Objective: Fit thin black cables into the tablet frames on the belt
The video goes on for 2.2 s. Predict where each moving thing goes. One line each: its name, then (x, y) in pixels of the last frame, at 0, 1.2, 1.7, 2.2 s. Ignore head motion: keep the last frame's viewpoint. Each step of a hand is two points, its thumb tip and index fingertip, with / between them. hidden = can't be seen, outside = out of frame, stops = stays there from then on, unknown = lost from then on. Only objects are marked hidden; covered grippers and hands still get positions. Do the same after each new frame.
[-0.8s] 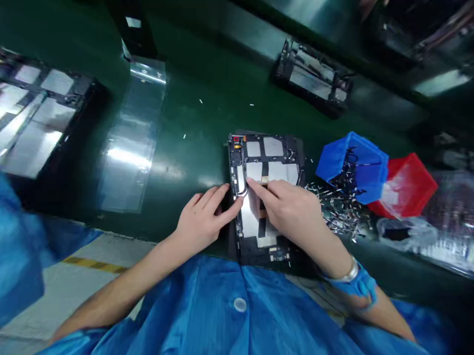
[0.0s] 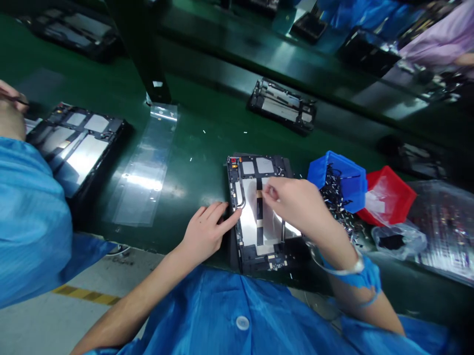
black tablet frame with silver panel: (259, 212) (250, 41) (278, 15) (278, 15)
black tablet frame with silver panel: (283, 104) (283, 104) (280, 88) (317, 97)
left hand: (218, 220)/(240, 209) (198, 52)/(197, 59) (243, 70)/(233, 71) (283, 86)/(279, 92)
right hand: (271, 192)/(270, 197) (317, 207)/(310, 193) (314, 214)/(303, 209) (318, 214)/(301, 212)

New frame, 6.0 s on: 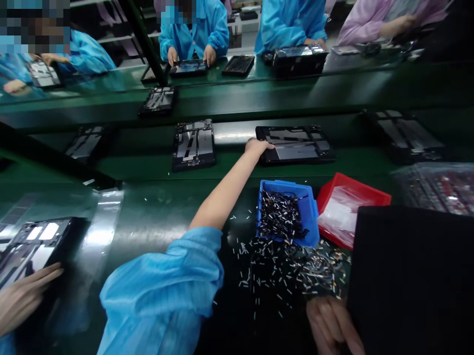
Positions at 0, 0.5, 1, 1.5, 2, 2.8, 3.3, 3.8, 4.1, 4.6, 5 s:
black tablet frame with silver panel: hidden hidden (312, 292) (204, 283) (193, 316) (206, 307) (207, 311) stops
black tablet frame with silver panel: (295, 144) hidden (166, 317) hidden hidden hidden hidden hidden hidden hidden hidden
thin black cable: hidden hidden hidden hidden hidden (287, 276) (292, 236) (304, 227) (227, 272) (226, 288) (230, 277)
left hand: (271, 137)/(268, 140) (218, 178)/(214, 170) outside outside (161, 335)/(152, 288) (174, 304)/(170, 270) (133, 296)/(143, 268) (221, 299)/(241, 285) (226, 295)/(230, 288) (230, 302)/(241, 292) (233, 294)/(247, 274)

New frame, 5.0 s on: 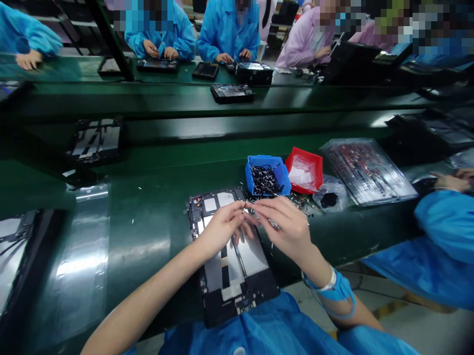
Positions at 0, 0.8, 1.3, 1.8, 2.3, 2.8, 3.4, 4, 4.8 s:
thin black cable: (247, 209) (248, 220) (303, 182) (243, 217) (195, 244) (198, 247) (198, 244) (201, 241) (199, 239)
left hand: (253, 215)/(257, 208) (245, 227)/(255, 200) (248, 220)/(250, 193) (237, 225)/(236, 194) (190, 249)/(192, 245) (197, 252)/(191, 247) (196, 282)/(197, 257) (207, 286)/(207, 253) (202, 282)/(199, 257)
right hand: (261, 209)/(250, 208) (250, 221)/(247, 226) (306, 184)/(299, 182) (250, 212)/(244, 216) (200, 237)/(202, 234) (203, 237)/(202, 235) (221, 243)/(209, 245) (220, 244)/(206, 243) (214, 220)/(208, 219)

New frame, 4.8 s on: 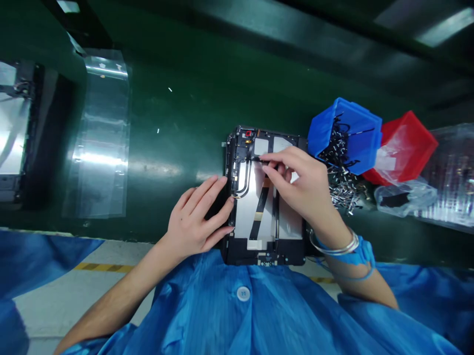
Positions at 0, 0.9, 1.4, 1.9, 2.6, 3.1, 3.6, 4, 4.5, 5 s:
black tablet frame with silver panel: (267, 197) (267, 197) (267, 197) (267, 197) (273, 173) (268, 17) outside stops
thin black cable: hidden hidden hidden hidden hidden (340, 176) (376, 195) (335, 187) (310, 181) (297, 178)
left hand: (233, 227)/(233, 201) (241, 232)/(242, 200) (242, 234)/(243, 201) (249, 203)/(255, 171) (224, 210)/(224, 170) (265, 20)/(227, 32) (291, 111)/(296, 74) (329, 184)/(318, 196) (298, 184)/(321, 186) (294, 182)/(308, 152)
right hand: (266, 167)/(257, 164) (252, 160)/(258, 163) (251, 158)/(254, 164) (298, 170)/(294, 160) (333, 188)/(318, 163) (349, 176)/(345, 174) (389, 193)/(382, 192) (352, 177)/(349, 176) (318, 180)/(316, 180) (305, 182)/(300, 180)

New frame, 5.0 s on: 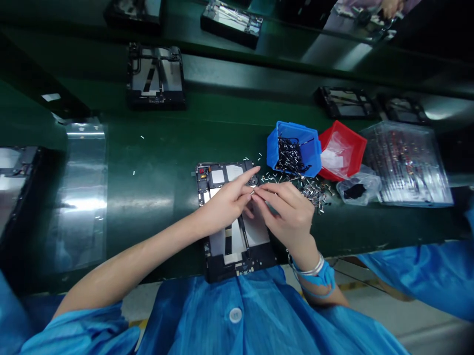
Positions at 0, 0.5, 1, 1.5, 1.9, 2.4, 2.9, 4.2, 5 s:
black tablet frame with silver panel: (235, 219) (235, 219) (235, 219) (235, 219) (235, 219) (235, 219) (235, 219) (203, 70) (150, 58)
thin black cable: (253, 192) (283, 191) (252, 202) (209, 214) (209, 214) (210, 214) (212, 212) hidden hidden
thin black cable: hidden hidden hidden hidden hidden hidden hidden (291, 185) (269, 196)
left hand: (253, 196)/(261, 168) (248, 202)/(257, 166) (198, 210)/(199, 168) (182, 242)/(197, 224) (182, 240)/(202, 224) (182, 238)/(207, 222) (181, 235)/(207, 221) (194, 77)/(188, 74) (271, 194)/(258, 201)
right hand: (258, 195)/(253, 194) (290, 187)/(279, 180) (256, 192)/(251, 193) (208, 208)/(205, 198) (209, 207)/(204, 199) (225, 218)/(214, 216) (224, 201)/(212, 196) (303, 183)/(298, 184) (274, 197)/(273, 204)

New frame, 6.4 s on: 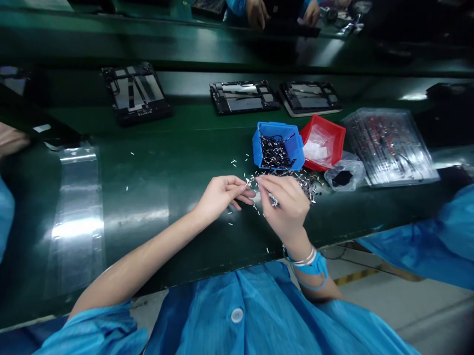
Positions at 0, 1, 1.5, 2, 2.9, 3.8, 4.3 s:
black tablet frame with silver panel: (243, 97) (243, 97) (231, 96) (223, 96) (218, 207) stops
thin black cable: (253, 183) (256, 185) (263, 193) (267, 192) (197, 214) (195, 210) (197, 210)
left hand: (249, 187)/(248, 190) (252, 183)/(248, 178) unknown
right hand: (263, 184)/(254, 181) (264, 182)/(260, 186) (271, 185)/(264, 189) (276, 184)/(271, 189) (194, 210)/(189, 199) (204, 199)/(196, 192) (210, 211)/(201, 212)

